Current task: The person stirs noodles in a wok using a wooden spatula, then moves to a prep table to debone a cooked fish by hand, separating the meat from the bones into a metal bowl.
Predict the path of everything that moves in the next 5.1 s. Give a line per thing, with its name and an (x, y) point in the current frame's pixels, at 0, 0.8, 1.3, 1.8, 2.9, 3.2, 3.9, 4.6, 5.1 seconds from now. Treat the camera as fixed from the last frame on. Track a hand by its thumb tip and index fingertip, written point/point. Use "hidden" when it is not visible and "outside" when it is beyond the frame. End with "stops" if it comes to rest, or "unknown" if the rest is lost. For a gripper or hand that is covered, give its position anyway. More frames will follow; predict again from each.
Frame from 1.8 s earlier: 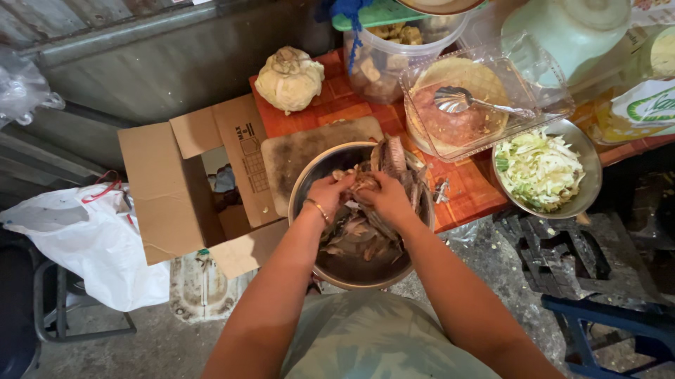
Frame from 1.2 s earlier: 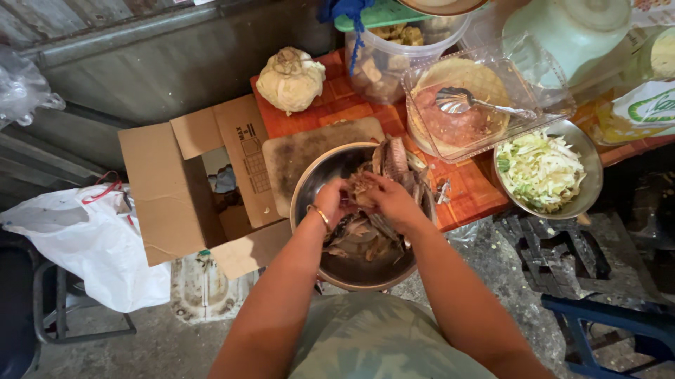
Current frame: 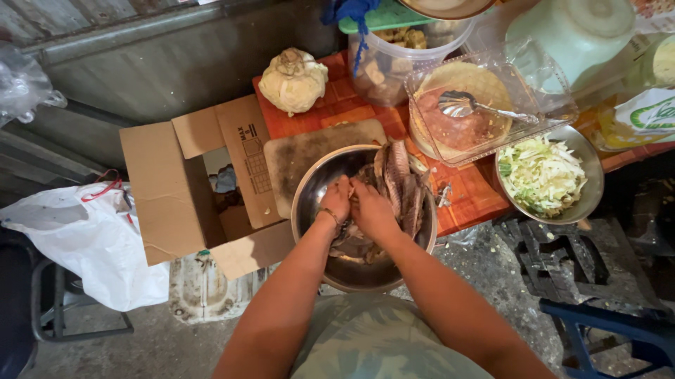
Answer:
shredded fish meat: (351, 197) (347, 194) (352, 193) (343, 198) (343, 191) (345, 191) (344, 198) (339, 206) (339, 194)
left hand: (347, 177)/(348, 187) (341, 183)/(349, 188) (347, 186)/(351, 187) (338, 195)/(343, 193) (335, 178)/(337, 188) (340, 178)/(339, 191) (335, 187)/(331, 188) (336, 192)/(338, 191) (334, 189)/(337, 194)
right hand: (353, 205)/(355, 180) (353, 202)/(354, 181) (356, 195)/(354, 181) (352, 205)/(345, 185) (344, 190)/(340, 185) (349, 193)/(351, 191) (351, 187)/(355, 184) (341, 195)/(337, 188) (346, 193)/(344, 186)

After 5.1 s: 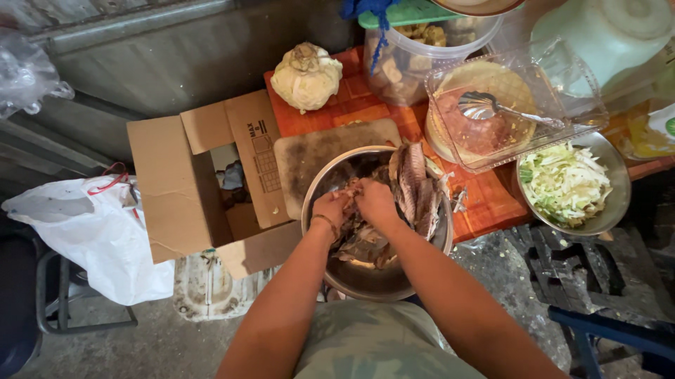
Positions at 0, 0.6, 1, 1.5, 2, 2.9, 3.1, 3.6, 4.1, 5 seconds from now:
left hand: (346, 191)/(349, 196) (351, 204)/(352, 199) (355, 201)/(355, 197) (347, 200)/(343, 185) (369, 233)/(349, 219) (359, 214)/(352, 202) (359, 212)/(353, 201) (361, 210)/(357, 201) (353, 198)/(355, 193) (359, 186)/(350, 184)
right hand: (359, 195)/(357, 188) (363, 197)/(364, 191) (365, 198)/(359, 193) (359, 189)/(361, 182) (374, 242)/(373, 238) (375, 198)/(373, 197) (371, 202)/(371, 198) (359, 192)/(363, 197) (368, 192)/(368, 183) (364, 209)/(360, 202)

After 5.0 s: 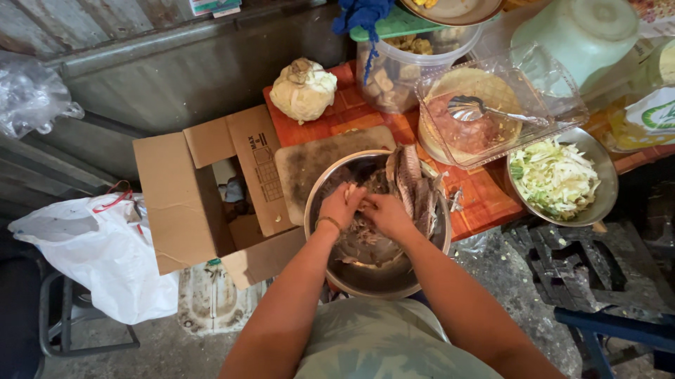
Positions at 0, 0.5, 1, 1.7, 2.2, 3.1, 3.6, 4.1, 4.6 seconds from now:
left hand: (360, 188)/(350, 188) (347, 191)/(358, 196) (358, 191)/(357, 186) (359, 188)/(353, 192) (354, 198)/(352, 201) (352, 207)/(354, 208) (356, 196)/(361, 206) (352, 207)/(358, 208) (352, 198)/(365, 201)
right hand: (365, 210)/(361, 203) (366, 214)/(372, 186) (370, 209)/(365, 195) (364, 202)/(362, 188) (367, 202)/(362, 198) (367, 211)/(359, 206) (366, 215)/(363, 213) (360, 221)/(361, 211) (367, 213)/(368, 205)

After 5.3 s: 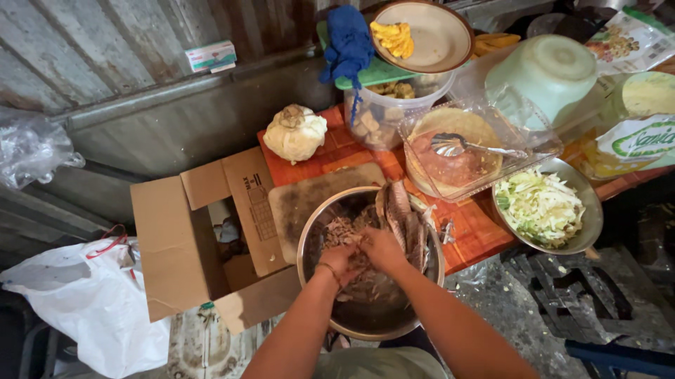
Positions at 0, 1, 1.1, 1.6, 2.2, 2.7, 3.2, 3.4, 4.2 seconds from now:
shredded fish meat: (350, 242) (353, 251) (353, 251) (355, 256) (353, 259) (351, 252) stops
left hand: (354, 244)/(358, 246) (343, 247)/(345, 237) (345, 248)/(346, 240) (353, 232)/(350, 229) (342, 235)/(338, 235) (332, 265)/(333, 263) (339, 265)/(339, 262) (348, 247)/(348, 247) (351, 277)/(341, 263)
right hand: (359, 243)/(361, 236) (359, 254)/(361, 239) (358, 251)/(359, 241) (354, 233)/(355, 235) (358, 240)/(364, 236) (360, 289)/(362, 282) (349, 273)/(358, 272) (352, 247)/(355, 243) (354, 271)/(358, 263)

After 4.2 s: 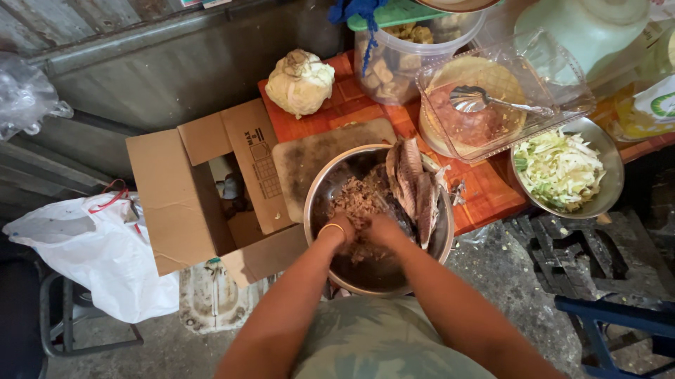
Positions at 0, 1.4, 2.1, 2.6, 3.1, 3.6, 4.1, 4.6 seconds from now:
shredded fish meat: (359, 211) (358, 214) (365, 219) (365, 229) (362, 223) (363, 227) (369, 227) (366, 239)
left hand: (357, 237)/(347, 222) (357, 223)/(352, 212) (363, 198)/(352, 192) (353, 190)/(351, 186) (346, 199)/(345, 194) (350, 199)/(345, 197) (356, 209)/(360, 191) (415, 190)/(408, 173)
right hand: (361, 231)/(364, 223) (354, 233)/(354, 225) (366, 210)/(364, 200) (370, 195)/(374, 193) (377, 205)/(378, 202) (373, 199)/(376, 199) (394, 207)/(401, 198) (432, 207)/(442, 202)

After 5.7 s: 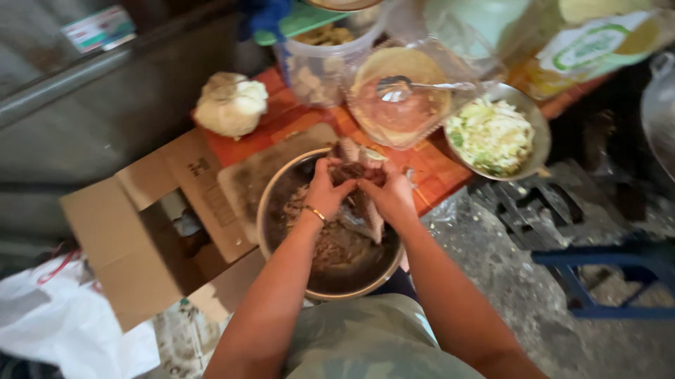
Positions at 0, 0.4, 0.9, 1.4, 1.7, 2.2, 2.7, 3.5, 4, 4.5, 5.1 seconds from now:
cooked fish fillet: (362, 196) (321, 213) (307, 221) (299, 220) (295, 214) (304, 214) (319, 207) (345, 200) (351, 214) (360, 229) (360, 229)
strip of fish skin: hidden hidden hidden hidden hidden hidden hidden (377, 155) (395, 154) (373, 158) (326, 170)
left hand: (355, 182)/(338, 164) (318, 197)/(306, 169) (307, 207)/(290, 176) (301, 203)/(285, 171) (285, 197)/(267, 171) (292, 191)/(278, 169) (310, 184)/(306, 178) (313, 178)/(316, 181) (344, 186)/(343, 190) (351, 174)/(350, 169) (314, 176)/(314, 174)
right hand: (360, 184)/(367, 169) (316, 191)/(314, 179) (308, 197)/(304, 187) (312, 182)/(309, 177) (323, 177)/(321, 174) (312, 187)/(310, 186) (321, 183)/(317, 175) (370, 160)/(371, 151) (395, 154)/(393, 142) (378, 164)/(378, 160) (335, 169)/(333, 164)

